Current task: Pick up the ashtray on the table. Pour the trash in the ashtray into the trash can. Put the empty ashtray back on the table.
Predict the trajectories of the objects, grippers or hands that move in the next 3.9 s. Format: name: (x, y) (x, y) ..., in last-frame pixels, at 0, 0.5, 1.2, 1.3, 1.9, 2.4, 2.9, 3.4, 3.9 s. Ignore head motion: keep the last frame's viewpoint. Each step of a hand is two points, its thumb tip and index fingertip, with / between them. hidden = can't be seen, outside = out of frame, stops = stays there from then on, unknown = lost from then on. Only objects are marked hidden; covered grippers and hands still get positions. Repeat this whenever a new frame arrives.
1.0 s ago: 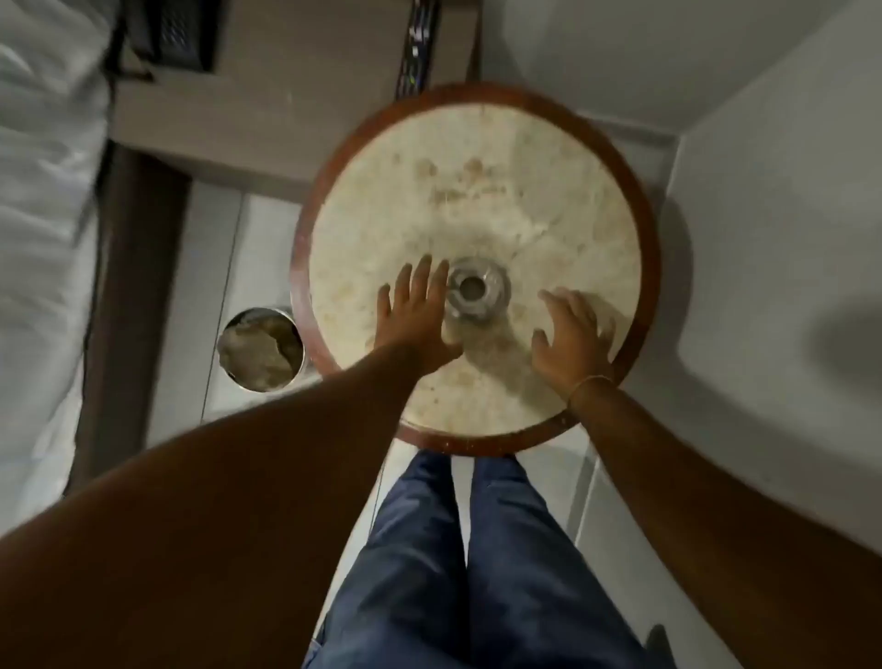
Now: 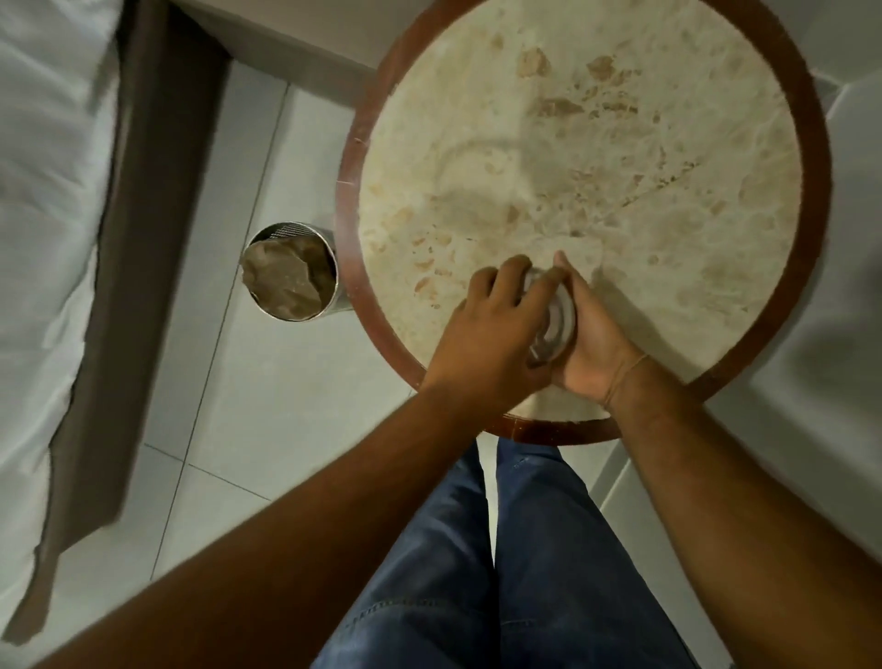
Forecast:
steel ashtray lid with center hole: (540, 316) (317, 381) (228, 484) (229, 485) (245, 462) (190, 389) (403, 309) (563, 286) (581, 254)
round steel ashtray bowl: (549, 321) (410, 325) (202, 272) (175, 273) (205, 306) (265, 291) (441, 301) (571, 291) (581, 260)
left hand: (557, 364)/(552, 266) (381, 396)/(305, 323) (271, 463)/(205, 450) (268, 461)/(205, 452) (284, 447)/(225, 436) (246, 384)/(167, 350) (460, 344)/(401, 242) (589, 337)/(569, 230) (593, 301)/(593, 205)
right hand: (556, 253)/(498, 277) (402, 263)/(374, 307) (174, 303)/(184, 247) (144, 304)/(152, 244) (190, 324)/(166, 271) (243, 242)/(236, 279) (420, 246)/(413, 256) (624, 265)/(580, 269) (669, 331)/(644, 326)

